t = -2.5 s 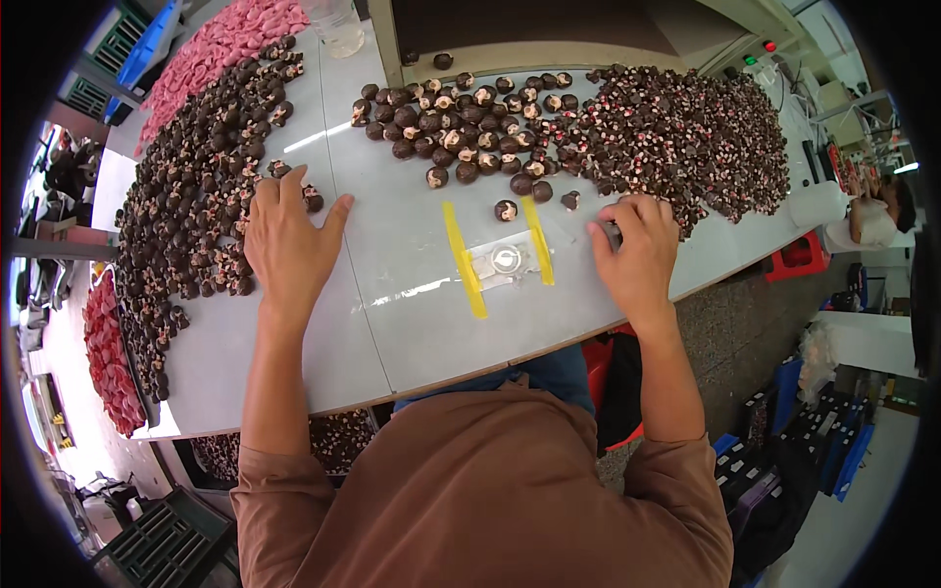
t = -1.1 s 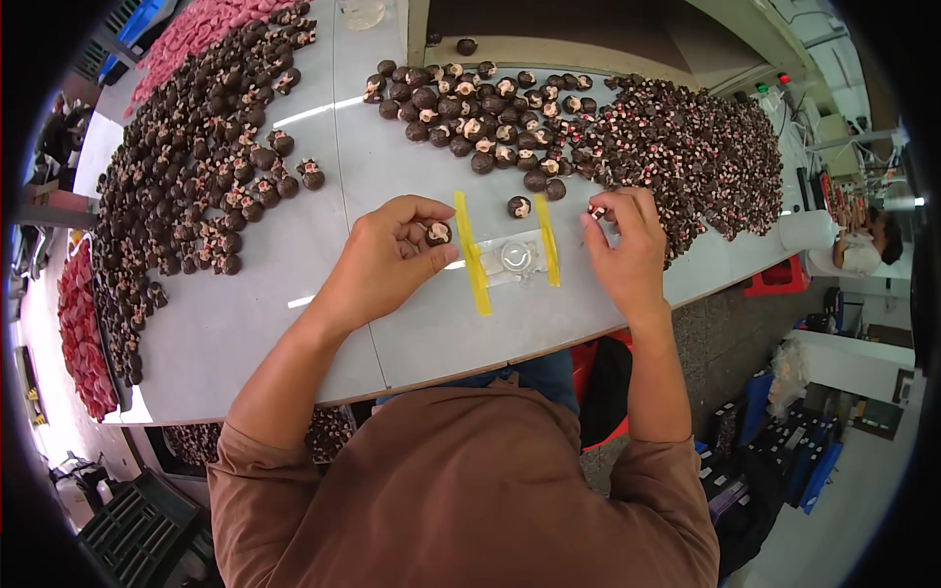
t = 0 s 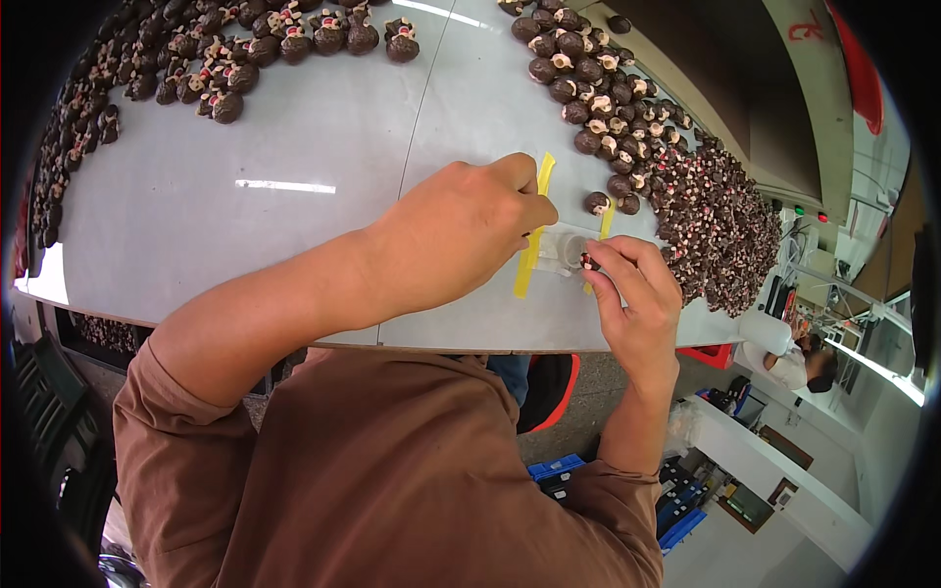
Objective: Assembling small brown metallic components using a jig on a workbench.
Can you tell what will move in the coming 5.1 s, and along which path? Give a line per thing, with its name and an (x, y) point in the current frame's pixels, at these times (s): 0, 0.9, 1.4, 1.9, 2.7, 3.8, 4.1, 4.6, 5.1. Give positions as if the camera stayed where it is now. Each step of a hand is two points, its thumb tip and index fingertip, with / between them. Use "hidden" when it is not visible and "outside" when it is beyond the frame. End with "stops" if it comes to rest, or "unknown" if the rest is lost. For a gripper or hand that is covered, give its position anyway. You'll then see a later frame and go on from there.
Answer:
brown round doll head: hidden (535, 260) (531, 259) (537, 283) (419, 65) (437, 40) stops
small brown and red doll body: (590, 263) (570, 279) (558, 273) (558, 277) (401, 45) (418, 30) stops
brown round doll head: (595, 203) (595, 203) (595, 203) (595, 203) (595, 203) (499, 199) (501, 213) (509, 226) (513, 230)
small brown and red doll body: hidden hidden hidden hidden (644, 271) (635, 257) (628, 261) (607, 268) (589, 264)
left hand: (506, 240)/(539, 219) (519, 282)/(535, 245) (516, 282)/(527, 249) (519, 307)/(557, 255) (419, 86)/(378, 35) (489, 212)/(492, 186) (494, 231)/(500, 202) (500, 249)/(516, 214) (505, 249)/(525, 221)
right hand: (588, 275)/(594, 245) (561, 289)/(579, 266) (549, 282)/(567, 259) (539, 291)/(566, 263) (629, 260)/(646, 259) (614, 254)/(635, 241) (607, 263)/(626, 244) (603, 275)/(617, 252) (593, 270)/(596, 247)

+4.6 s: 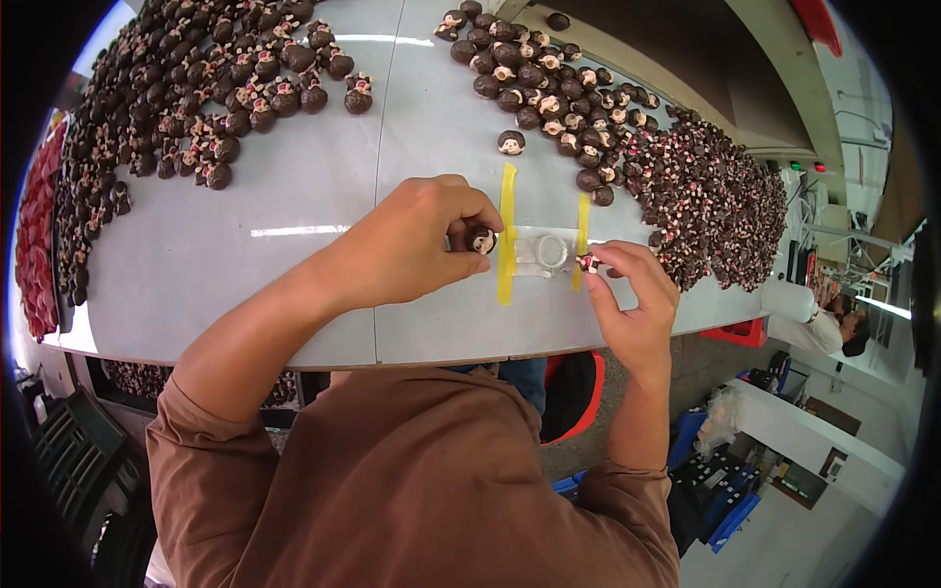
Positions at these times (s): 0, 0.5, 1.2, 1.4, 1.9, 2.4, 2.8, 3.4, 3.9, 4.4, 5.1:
brown round doll head: (481, 240) (484, 242) (496, 255) (504, 276) (500, 280) (503, 295) (378, 134) (365, 123) (353, 114) stops
small brown and red doll body: (590, 263) (567, 262) (566, 275) (536, 288) (525, 287) (526, 290) (363, 117) (351, 99) stops
brown round doll head: (510, 143) (510, 143) (510, 143) (510, 143) (510, 143) (510, 143) (510, 143) (510, 143) (489, 193) (492, 217) (495, 241)
small brown and red doll body: hidden hidden hidden hidden hidden hidden hidden (640, 248) (618, 269) (604, 264) (574, 263)
left hand: (480, 262)/(490, 227) (483, 262)/(499, 232) (494, 277)/(496, 241) (500, 299)/(502, 264) (497, 305)/(501, 269) (500, 332)/(526, 273) (388, 140)/(349, 118) (475, 146)/(451, 107) (489, 199)/(475, 171) (479, 237)/(490, 199) (497, 263)/(512, 230)
right hand: (591, 271)/(599, 245) (579, 267)/(574, 245) (570, 288)/(574, 261) (534, 298)/(547, 272) (528, 297)/(536, 273) (526, 300)/(550, 279) (663, 263)/(671, 262) (633, 251)/(648, 248) (600, 269)/(617, 261) (591, 273)/(605, 248) (578, 275)/(579, 249)

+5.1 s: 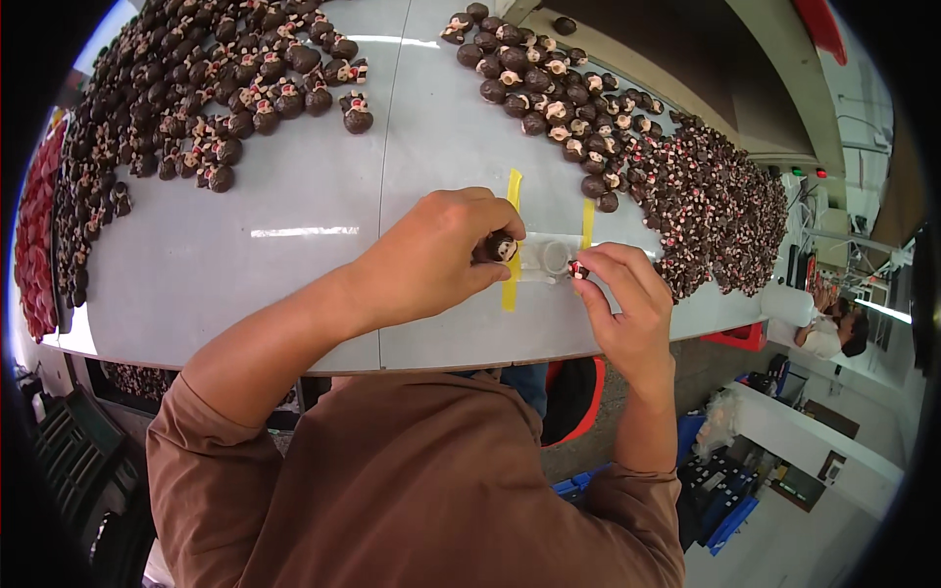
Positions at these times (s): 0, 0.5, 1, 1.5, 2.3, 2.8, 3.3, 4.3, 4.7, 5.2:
brown round doll head: (500, 247) (503, 257) (516, 279) (514, 279) (459, 235) (391, 118) stops
small brown and red doll body: (578, 269) (564, 267) (554, 291) (537, 284) (464, 214) (384, 103) (392, 91) stops
brown round doll head: (593, 187) (593, 187) (593, 187) (593, 187) (593, 187) (593, 187) (585, 184) (476, 240) (487, 253) (488, 253)
small brown and red doll body: hidden hidden hidden hidden hidden (628, 275) (616, 267) (581, 270) (569, 267) (565, 267)
left hand: (501, 269)/(516, 235) (497, 275)/(521, 238) (511, 301)/(515, 266) (509, 304)/(511, 265) (462, 236)/(438, 203) (399, 124)/(362, 84) (562, 197)/(574, 168) (478, 263)/(485, 229) (487, 274)/(497, 237) (486, 276)/(502, 239)
right hand: (581, 280)/(583, 254) (573, 276)/(571, 250) (551, 301)/(565, 276) (534, 295)/(549, 272) (632, 286)/(645, 279) (617, 279)/(633, 275) (607, 276)/(623, 264) (576, 283)/(582, 254) (574, 277)/(572, 249) (571, 275)/(567, 247)

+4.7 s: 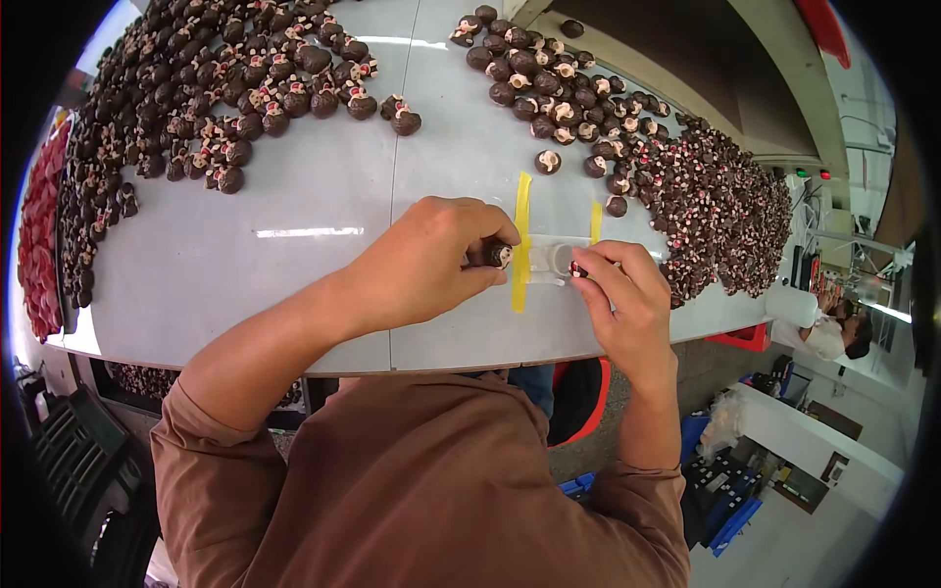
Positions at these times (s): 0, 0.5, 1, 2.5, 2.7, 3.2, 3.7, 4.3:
brown round doll head: (497, 254) (498, 255) (510, 280) (375, 120) (402, 117) stops
small brown and red doll body: (578, 269) (574, 268) (543, 294) (374, 102) (400, 99) stops
brown round doll head: (547, 162) (547, 162) (547, 162) (547, 162) (547, 162) (544, 170) (501, 228) (505, 253)
small brown and red doll body: hidden hidden hidden hidden (639, 237) (631, 239) (610, 259) (582, 269)
left hand: (496, 275)/(507, 239) (496, 277)/(511, 241) (506, 305)/(506, 266) (392, 125)/(358, 93) (420, 120)/(389, 75) (525, 182)/(523, 155) (487, 250)/(494, 219) (510, 278)/(521, 247)
right hand: (582, 279)/(581, 251) (579, 277)/(575, 249) (539, 304)/(553, 279) (639, 218)/(655, 221) (634, 235)/(651, 236) (619, 240)/(643, 239) (600, 270)/(614, 242) (586, 279)/(584, 250)

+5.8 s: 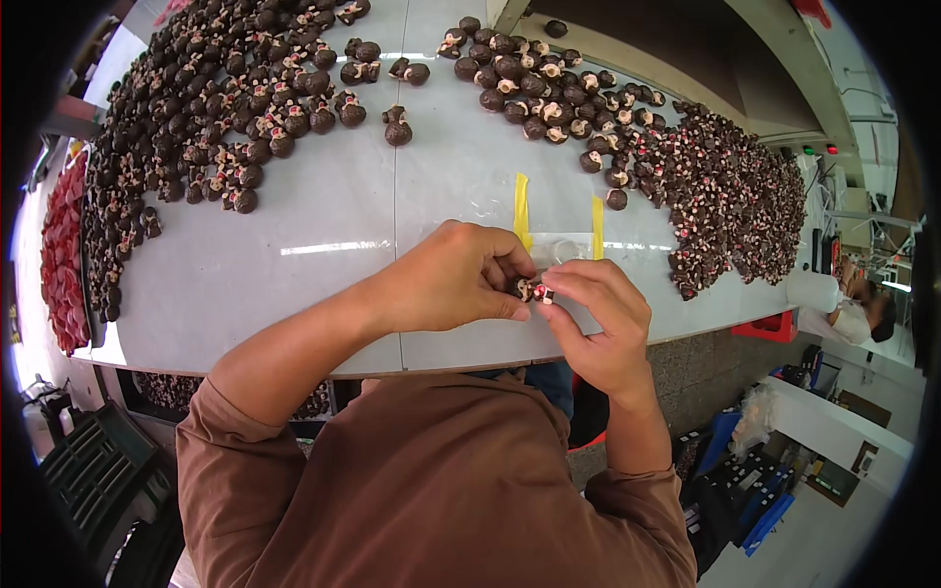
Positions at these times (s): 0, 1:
brown round doll head: (523, 290) (408, 150)
small brown and red doll body: (543, 293) (414, 132)
left hand: (521, 313)/(524, 277) (429, 153)/(408, 128)
right hand: (547, 303)/(550, 280) (648, 202)/(661, 192)

